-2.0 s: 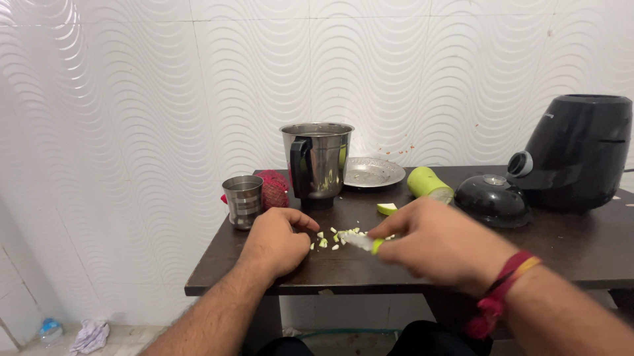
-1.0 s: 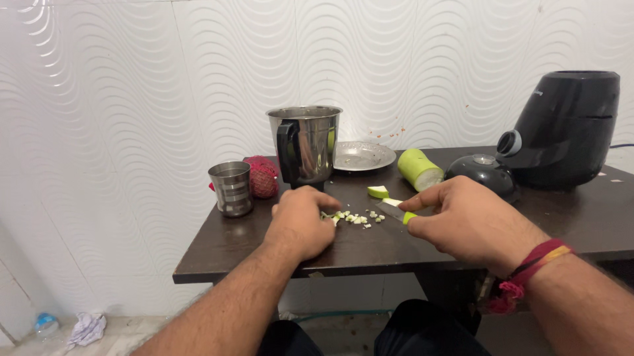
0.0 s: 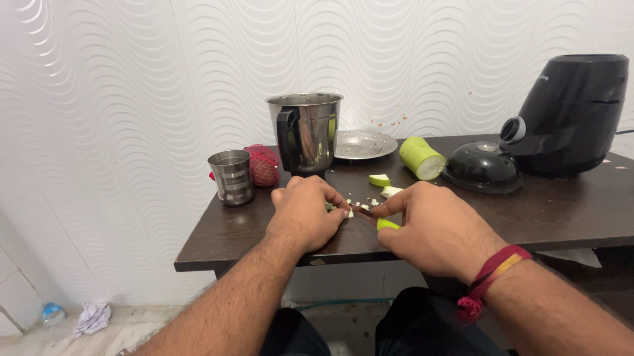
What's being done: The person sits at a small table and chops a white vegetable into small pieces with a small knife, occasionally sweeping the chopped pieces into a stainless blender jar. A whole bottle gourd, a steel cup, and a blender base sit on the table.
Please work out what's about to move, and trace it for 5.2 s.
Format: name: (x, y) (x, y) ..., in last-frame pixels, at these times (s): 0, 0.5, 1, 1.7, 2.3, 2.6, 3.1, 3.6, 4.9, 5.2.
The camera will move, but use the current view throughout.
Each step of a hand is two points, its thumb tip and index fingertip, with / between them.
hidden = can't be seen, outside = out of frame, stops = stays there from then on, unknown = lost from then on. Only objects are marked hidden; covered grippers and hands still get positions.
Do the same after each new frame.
small knife with green handle: (377, 222) (378, 229) (390, 212) (367, 227) (373, 217) (366, 224) (384, 214) (363, 213) (398, 213) (360, 214)
pile of finely chopped gourd: (349, 207) (355, 207) (355, 205) (351, 206) (351, 206) (350, 206) (340, 206) (341, 206) (338, 207) (328, 207)
left hand: (345, 215)/(344, 215) (341, 216)/(357, 213) (344, 214)/(345, 210) (341, 214)/(339, 215) (345, 216)/(341, 217) (346, 216)/(341, 216) (313, 195)/(326, 181) (332, 206)/(329, 205) (310, 175)/(323, 176) (308, 168)/(323, 174)
right hand: (383, 236)/(373, 214) (386, 245)/(375, 226) (396, 218)/(393, 213) (372, 238)/(370, 222) (376, 230)/(377, 216) (373, 233)/(371, 222) (387, 224)/(385, 214) (367, 227)/(368, 209) (403, 223)/(398, 204) (366, 227)/(363, 208)

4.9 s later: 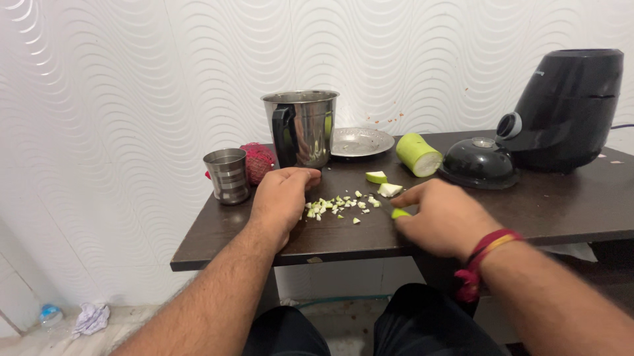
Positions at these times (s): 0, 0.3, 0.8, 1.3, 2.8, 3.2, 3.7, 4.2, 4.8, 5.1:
small knife with green handle: (394, 211) (357, 212) (372, 212) (391, 194) (383, 166) (370, 171) (380, 161) (378, 161) (395, 152) (386, 161)
white gourd wedge with green skin: (390, 190) (390, 190) (390, 190) (390, 190) (390, 190) (390, 190) (390, 190) (390, 190) (365, 201) (364, 204)
left hand: (306, 174)/(319, 175) (304, 167)/(319, 172) (354, 205)/(358, 195) (325, 191)/(332, 189) (344, 206)/(345, 195) (358, 218)/(365, 208) (356, 215)/(358, 212) (360, 220)/(358, 205) (356, 216)/(370, 191) (359, 216)/(366, 183)
right hand: (399, 221)/(395, 201) (363, 225)/(359, 206) (382, 227)/(367, 211) (407, 210)/(396, 190) (388, 185)/(380, 176) (383, 191)/(374, 179) (386, 181)/(378, 179) (385, 180)/(378, 180) (400, 169)/(389, 171) (397, 172)/(385, 180)

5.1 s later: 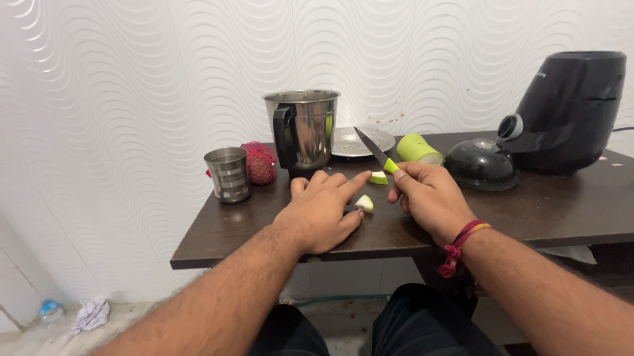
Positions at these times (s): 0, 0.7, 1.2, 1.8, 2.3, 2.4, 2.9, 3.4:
small knife with green handle: (386, 161) (390, 184) (381, 199) (380, 217) (383, 200) (379, 205) (376, 203) (369, 210)
left hand: (358, 216)/(366, 183) (371, 207)/(361, 190) (360, 206)/(356, 204) (353, 203)/(354, 203) (349, 203)/(350, 200) (352, 204)/(348, 196) (349, 204)/(348, 199) (347, 204)/(346, 202)
right hand: (397, 172)/(385, 180) (404, 189)/(395, 177) (394, 209)/(392, 199) (391, 225)/(390, 216) (391, 208)/(394, 200) (386, 212)/(389, 202) (384, 210)/(386, 202) (376, 220)/(374, 209)

